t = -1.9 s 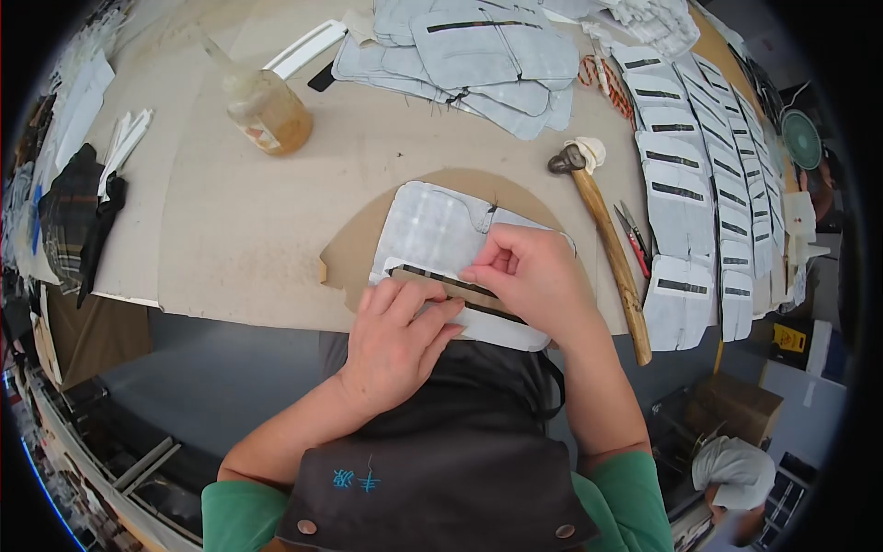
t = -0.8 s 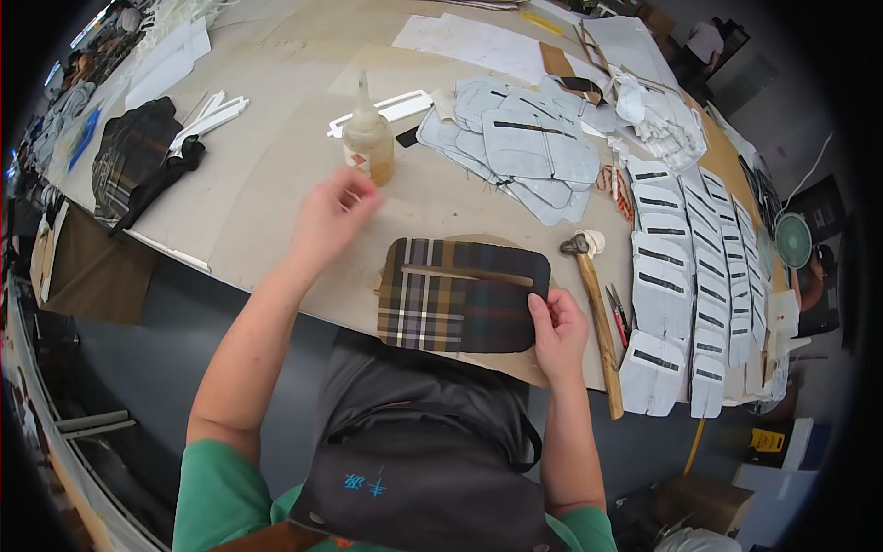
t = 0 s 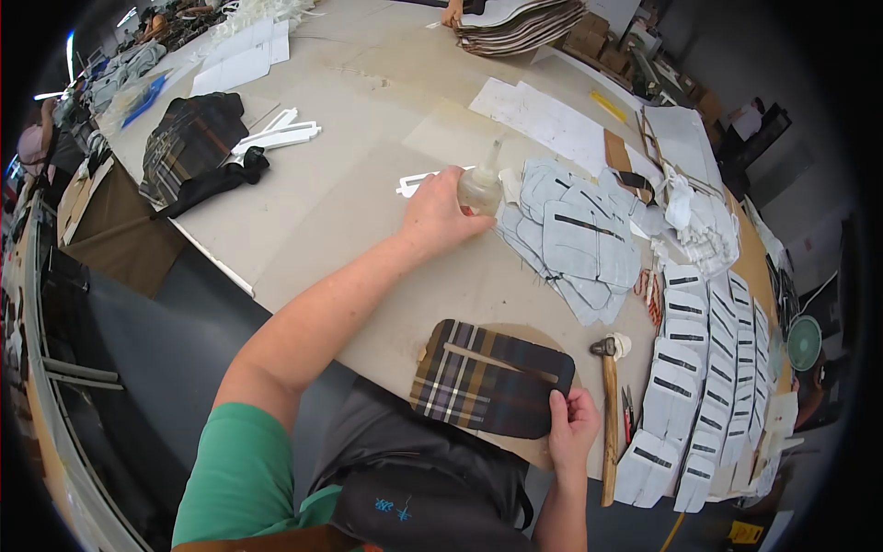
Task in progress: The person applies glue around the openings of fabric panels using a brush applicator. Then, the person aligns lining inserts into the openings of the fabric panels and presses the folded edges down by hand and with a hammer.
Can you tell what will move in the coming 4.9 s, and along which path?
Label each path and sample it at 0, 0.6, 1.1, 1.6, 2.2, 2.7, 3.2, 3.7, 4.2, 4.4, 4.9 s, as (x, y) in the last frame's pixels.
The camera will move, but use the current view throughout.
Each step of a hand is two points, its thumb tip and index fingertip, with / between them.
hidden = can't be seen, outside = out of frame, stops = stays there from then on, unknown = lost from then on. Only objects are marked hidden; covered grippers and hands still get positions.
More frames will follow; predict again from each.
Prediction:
plaid fabric panel with white backing and slot: (491, 379) (490, 378) (490, 379) (493, 378) (478, 389) (346, 253) stops
plastic glue bottle: (480, 193) (458, 183) (373, 149) (383, 153) stops
white-backed fabric panel with slot: (646, 469) (646, 469) (646, 469) (646, 469) (646, 469) (646, 469) (646, 469) (639, 467) (670, 443) (531, 392) (500, 395)
left hand: (485, 220)/(465, 182) (470, 213)/(442, 177) (398, 165)/(362, 137) (427, 228)/(412, 190) (451, 388)/(461, 359) (315, 250)/(314, 207) (516, 443)/(538, 433) (535, 436)/(547, 431) (547, 431)/(560, 379) (491, 405)/(487, 350) (504, 425)/(516, 412)
right hand: (554, 392)/(556, 398) (552, 393)/(554, 398) (552, 393)/(554, 399) (552, 398)/(553, 394) (541, 374)/(538, 358) (590, 423)/(595, 416) (626, 471)/(648, 446) (673, 460)/(693, 454) (707, 464)/(721, 440) (577, 420)/(587, 400) (528, 381)/(534, 371)

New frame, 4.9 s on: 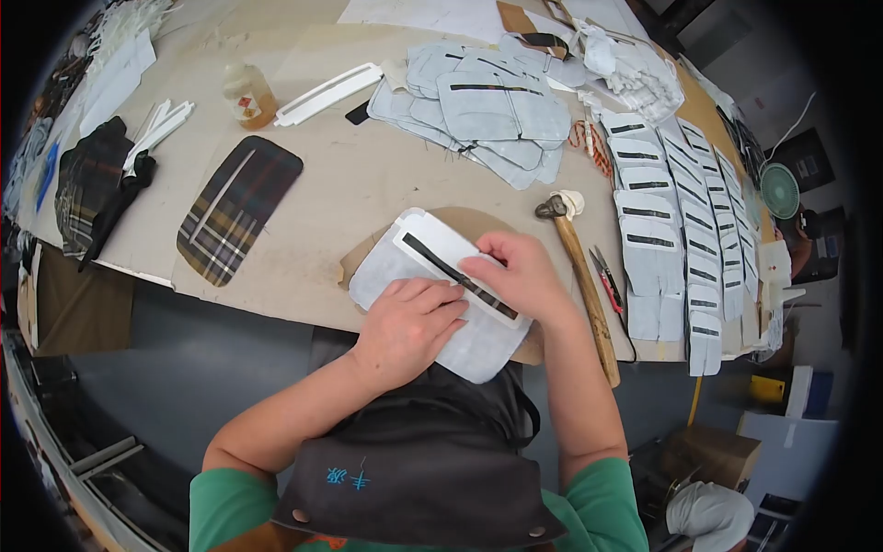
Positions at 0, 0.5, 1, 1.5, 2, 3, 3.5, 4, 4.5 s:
left hand: (457, 326)/(466, 307) (470, 324)/(473, 294) (485, 328)/(489, 312) (498, 326)/(489, 311) (494, 329)/(491, 313) (484, 332)/(492, 315) (484, 329)/(489, 313) (482, 324)/(487, 314) (481, 323)/(482, 312)
right hand: (468, 268)/(474, 255) (493, 276)/(497, 291) (491, 271)/(498, 281) (505, 311)/(499, 290) (504, 304)/(503, 288) (518, 312)/(508, 288) (518, 316)/(503, 308) (525, 311)/(508, 315) (536, 327)/(528, 326)

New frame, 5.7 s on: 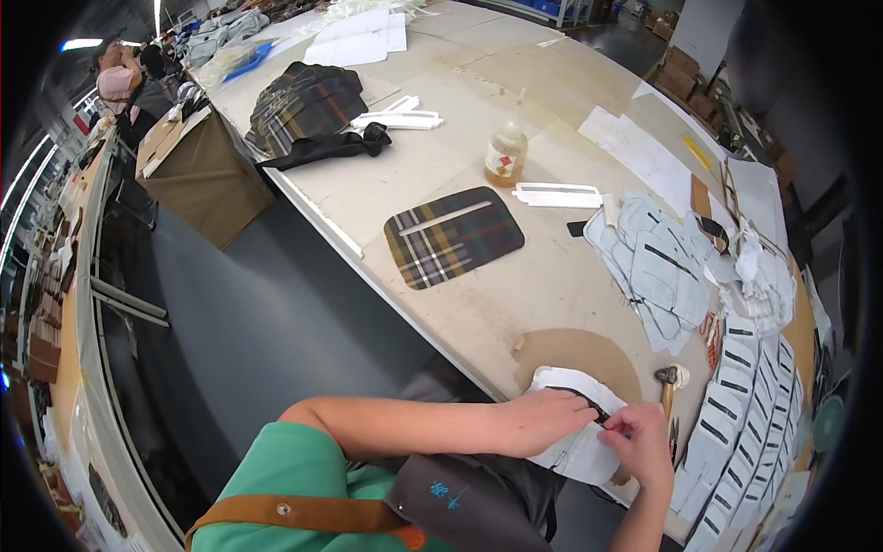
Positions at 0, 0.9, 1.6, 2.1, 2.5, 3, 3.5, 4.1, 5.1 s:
white-backed fabric panel with slot: (579, 425) (570, 408) (583, 403) (578, 403) (574, 404) (573, 402) (573, 400) (558, 399) (567, 401)
left hand: (562, 429)/(587, 416) (556, 389)/(574, 348) (558, 366)/(572, 354) (546, 363)/(558, 375) (537, 359)/(538, 367) (537, 365)/(543, 368) (533, 368)/(541, 367) (548, 367)/(572, 349) (557, 396)/(575, 379)
right hand: (602, 441)/(611, 426) (585, 406)/(594, 396) (573, 394)/(583, 391) (568, 393)/(576, 389) (567, 394)/(575, 390) (566, 394)/(575, 390) (566, 393)/(575, 389) (572, 380)/(580, 387) (579, 406)/(587, 396)

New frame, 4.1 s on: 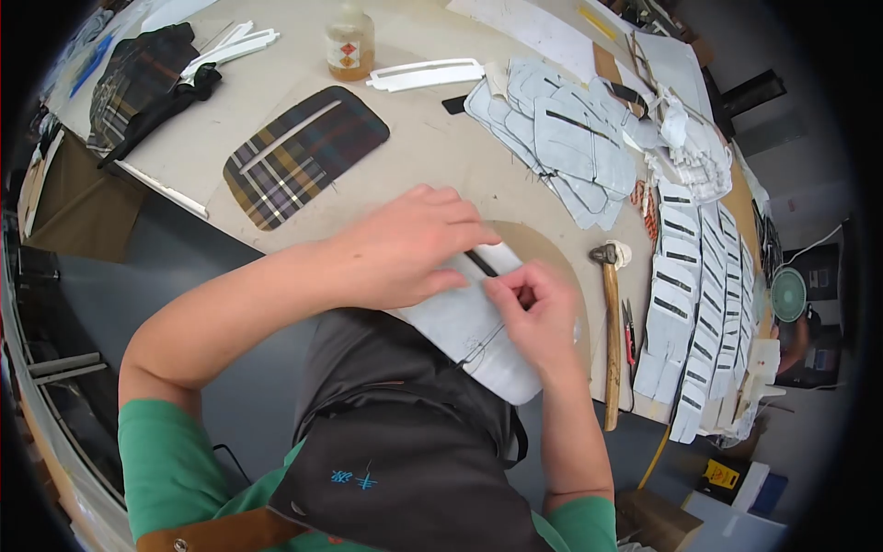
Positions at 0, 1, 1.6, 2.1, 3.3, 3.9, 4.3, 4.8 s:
left hand: (451, 280)/(476, 251) (475, 308)/(492, 284) (485, 311)/(495, 297) (487, 322)/(503, 302) (480, 322)/(506, 303) (482, 326)/(493, 309) (479, 325)/(494, 310) unknown
right hand: (488, 285)/(501, 292) (507, 313)/(514, 300) (514, 316)/(509, 305) (522, 321)/(516, 308) (563, 352)/(556, 335) (554, 334)/(557, 322) (272, 547)/(215, 482) unknown

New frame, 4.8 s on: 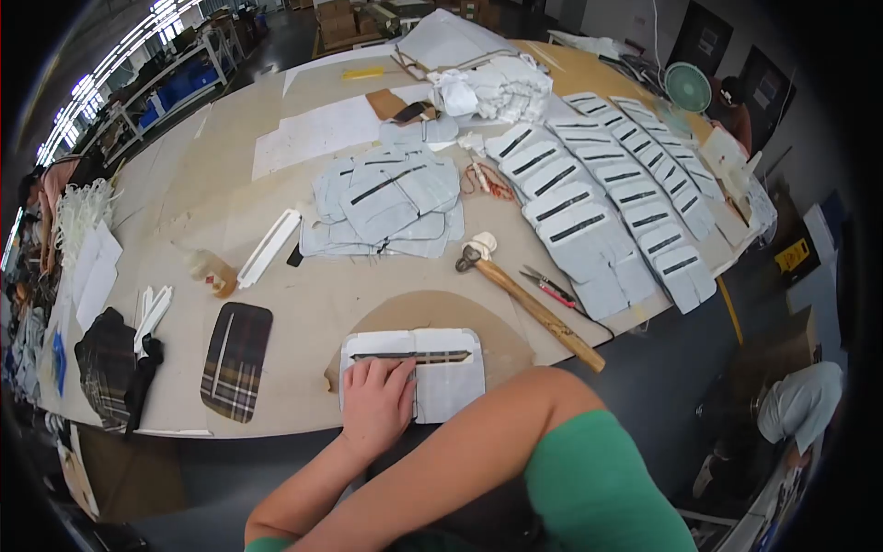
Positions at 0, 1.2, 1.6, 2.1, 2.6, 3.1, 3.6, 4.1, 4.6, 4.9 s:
white-backed fabric panel with slot: hidden (396, 376) (398, 373) (399, 375) (397, 379) (396, 377) (399, 376) (401, 394) (424, 346) (413, 340)
wooden-handled hammer: (531, 304) (531, 304) (531, 304) (500, 281) (457, 363) (481, 333) (471, 362) (521, 295) stops

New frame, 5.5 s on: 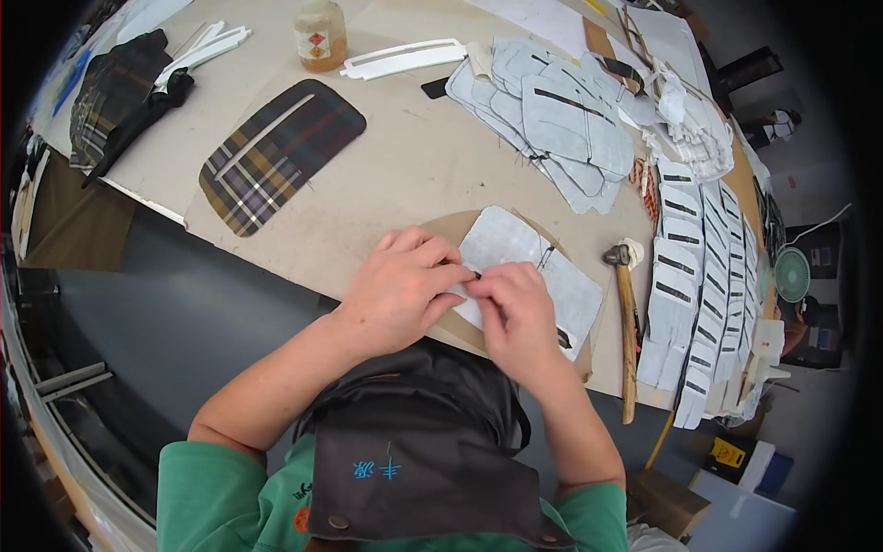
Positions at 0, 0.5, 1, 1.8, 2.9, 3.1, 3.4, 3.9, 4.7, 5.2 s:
white-backed fabric panel with slot: (524, 283) (527, 285) (528, 290) (528, 289) (530, 294) (531, 297) (532, 298) (533, 296) (537, 299) (529, 294)
left hand: (452, 302)/(466, 279) (482, 329)/(498, 302) (483, 324)/(501, 306) (484, 326)/(499, 310) (486, 331)/(503, 322) (483, 328)/(502, 319) (487, 333)/(518, 323) (484, 340)/(511, 326) (486, 348)/(505, 338) (482, 348)/(498, 337)
right hand: (481, 301)/(479, 289) (507, 334)/(521, 315) (523, 330)/(526, 317) (522, 329)/(519, 318) (521, 343)/(521, 330) (528, 347)/(528, 333) (529, 349)/(530, 334) (528, 356)/(528, 337) (520, 342)/(532, 315) (511, 337)/(519, 323)

